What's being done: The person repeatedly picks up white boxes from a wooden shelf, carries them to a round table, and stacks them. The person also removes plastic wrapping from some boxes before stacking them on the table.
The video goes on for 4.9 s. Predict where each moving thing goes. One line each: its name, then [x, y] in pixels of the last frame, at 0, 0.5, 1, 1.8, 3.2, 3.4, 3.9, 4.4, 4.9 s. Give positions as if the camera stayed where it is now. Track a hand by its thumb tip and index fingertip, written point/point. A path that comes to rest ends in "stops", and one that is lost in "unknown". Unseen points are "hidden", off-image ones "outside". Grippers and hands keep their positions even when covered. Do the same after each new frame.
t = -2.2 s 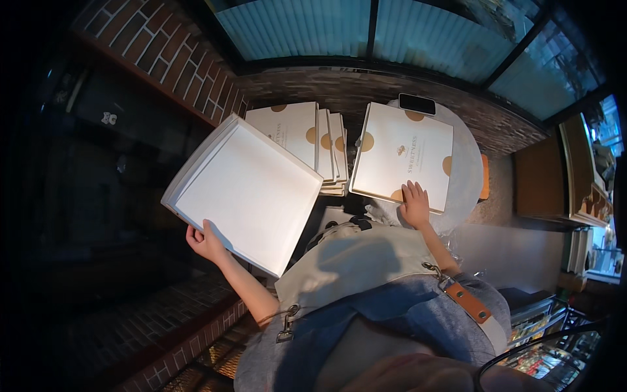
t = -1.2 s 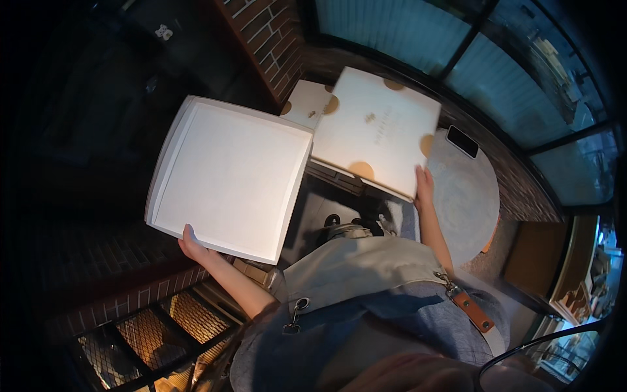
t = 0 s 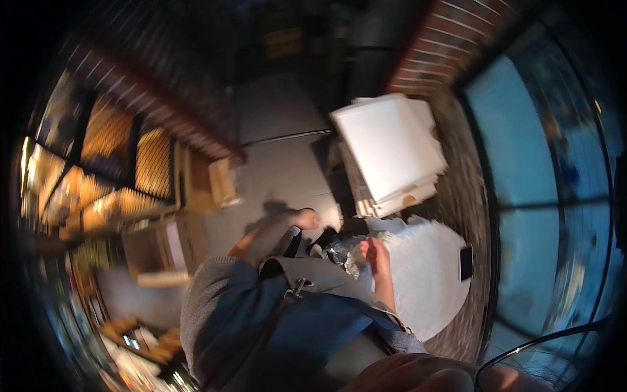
pack of flat white box trays: hidden [182, 244] [182, 244] [182, 244] [155, 251] [144, 245] [152, 238] [270, 270] [378, 301]
pack of flat white box trays: hidden hidden hidden hidden hidden hidden [120, 214] [280, 193] [383, 239]
left hand: [318, 226]/[319, 220] [221, 265]/[221, 263] [217, 314]/[218, 313] [203, 275]/[207, 284] [194, 277]/[200, 286] [157, 287]/[164, 292] [113, 263]/[115, 246] [213, 265]/[220, 242] [358, 280]/[366, 272]
right hand: [376, 240]/[369, 239] [269, 219]/[267, 222] [183, 272]/[185, 274] [181, 234]/[182, 229] [156, 249]/[157, 241] [133, 243]/[136, 236] [173, 279]/[180, 266] [281, 331]/[298, 332] [328, 341]/[332, 338]

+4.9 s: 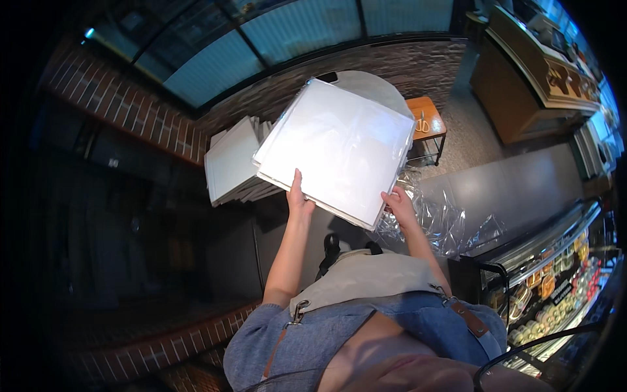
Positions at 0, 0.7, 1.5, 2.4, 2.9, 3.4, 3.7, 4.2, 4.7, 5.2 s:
pack of flat white box trays: [338, 152] [365, 145] [355, 130] [356, 103] [362, 110] [387, 121] [388, 121] [389, 121] [386, 131] [389, 128]
pack of flat white box trays: [269, 157] [315, 99] hidden hidden hidden [266, 91] stops
clear plastic wrapper: hidden hidden [343, 119] [340, 92] [338, 96] [359, 103] [360, 103] [360, 103] [355, 108] [357, 103]
left hand: [299, 171]/[303, 167] [322, 123]/[325, 122] [324, 133]/[312, 125] [289, 112]/[284, 101] [275, 63]/[274, 61] [310, 65]/[308, 61] [305, 67]/[304, 60] [301, 70]/[296, 65] [289, 76]/[288, 73] [302, 83]/[302, 78]
right hand: [383, 192]/[384, 190] [416, 171]/[417, 175] [382, 159]/[391, 158] [410, 94]/[410, 92] [429, 112]/[429, 107] [450, 135]/[451, 133] stops

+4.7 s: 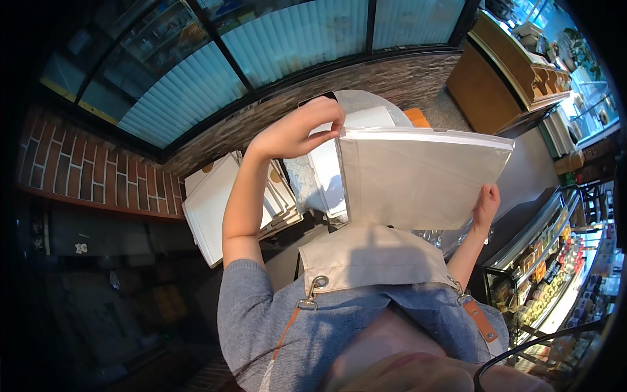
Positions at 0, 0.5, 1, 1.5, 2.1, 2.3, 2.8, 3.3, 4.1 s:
pack of flat white box trays: [419, 178] [420, 173] [431, 153] [478, 150] [469, 147] [454, 143] [423, 115] [274, 130] [250, 168]
pack of flat white box trays: [331, 176] [331, 176] [331, 176] [331, 176] [331, 176] [331, 176] [331, 176] [331, 176] [389, 151]
clear plastic wrapper: [419, 178] [423, 166] [466, 156] [501, 149] [474, 151] [466, 166] [498, 181] [463, 221] [437, 226]
left hand: [339, 136]/[336, 132] [359, 148]/[360, 141] [357, 145]/[359, 132] [288, 150]/[288, 147] [279, 111]/[268, 107] [355, 119]/[353, 109] [342, 115]/[336, 102] [236, 161]/[225, 162] [217, 212]/[205, 216]
right hand: [485, 186]/[483, 181] [484, 181]/[480, 177] [490, 185]/[487, 180] [517, 209]/[511, 199] [519, 201]/[513, 191] [514, 195]/[507, 185] [512, 201]/[503, 199] [520, 283]/[520, 284] [412, 180]/[416, 190]

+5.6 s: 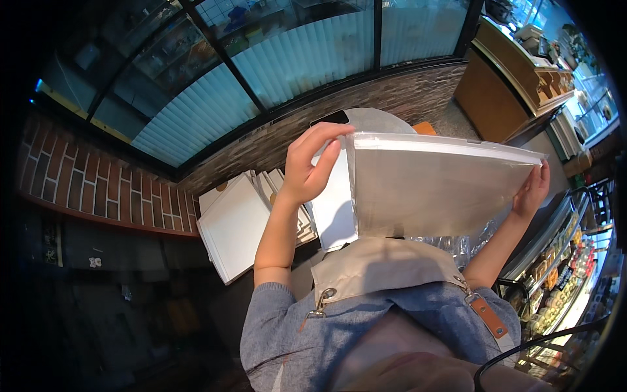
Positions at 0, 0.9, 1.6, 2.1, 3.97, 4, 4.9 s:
pack of flat white box trays: [436, 186] [448, 156] [415, 164] [424, 153] [458, 151] [459, 151] [433, 140]
clear plastic wrapper: [436, 186] [450, 157] [409, 165] [418, 153] [458, 151] [459, 151] [435, 141]
left hand: [345, 147]/[350, 133] [334, 114]/[331, 114] [326, 107]/[328, 110] [336, 125]/[334, 133] [351, 147]/[345, 140] [350, 149]/[345, 140] [318, 128]/[317, 127]
right hand: [537, 168]/[538, 157] [536, 165]/[537, 160] [506, 159]/[509, 155] [519, 159]/[518, 158] [523, 178]/[521, 175] [523, 178]/[521, 175] [527, 176]/[525, 173]

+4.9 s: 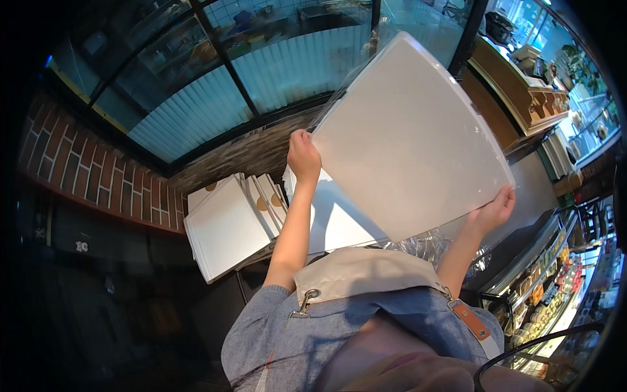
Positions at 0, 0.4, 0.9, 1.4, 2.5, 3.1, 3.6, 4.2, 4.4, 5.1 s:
pack of flat white box trays: [409, 147] [438, 162] [396, 174] [367, 172] [343, 189] [360, 178] [355, 173] [341, 197] [339, 190] [312, 187]
clear plastic wrapper: [409, 147] [424, 157] [413, 170] [393, 183] [404, 189] [414, 192] [454, 222] [439, 240] [439, 237] [424, 240]
left hand: [305, 135]/[304, 134] [278, 138]/[280, 139] [337, 162]/[346, 169] [301, 176]/[312, 177] [281, 189]/[291, 191] [297, 182]/[307, 184] [301, 184]/[308, 186] [297, 213]/[293, 214] [316, 202]/[307, 192] [290, 183]/[271, 181]
right hand: [509, 187]/[507, 185] [532, 202]/[529, 195] [501, 182]/[492, 175] [467, 187]/[460, 186] [456, 222]/[446, 223] [432, 218]/[424, 217] [464, 253]/[464, 256] [456, 272]/[454, 280] [448, 260]/[450, 270] [384, 227]/[394, 212]

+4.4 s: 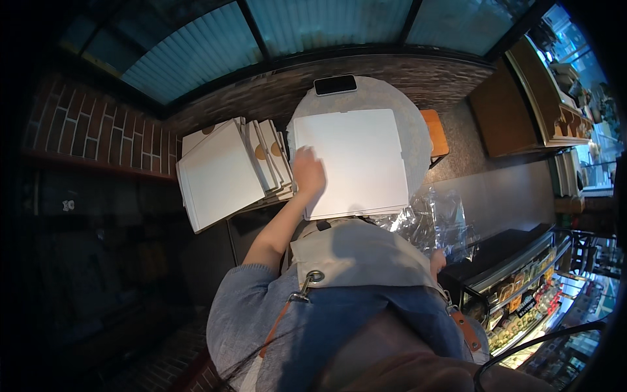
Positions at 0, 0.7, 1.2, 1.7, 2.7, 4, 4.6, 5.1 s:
white box lid with gold dots: [218, 175] [218, 175] [215, 177] [203, 149] [354, 161] [267, 147] [163, 141] [143, 209]
white box lid with gold dots: hidden hidden hidden [235, 185] [235, 185] [194, 190] [166, 183] [132, 237]
pack of flat white box trays: [353, 164] [323, 154] [292, 188] stops
clear plastic wrapper: [438, 220] [427, 228] [427, 228] [427, 228] [427, 228] hidden hidden hidden
left hand: [320, 161]/[312, 149] [294, 136]/[273, 131] [265, 193]/[253, 189] [190, 173]/[184, 176] [321, 214]/[310, 209] [250, 210]/[247, 208] [193, 212]/[190, 214] [131, 240]/[116, 238]
right hand: [441, 245]/[440, 254] [386, 200]/[400, 187] [380, 194]/[392, 174] [371, 188]/[388, 171] [408, 176]/[412, 176] [334, 143]/[341, 141] [256, 171]/[250, 155] [225, 196]/[204, 195]

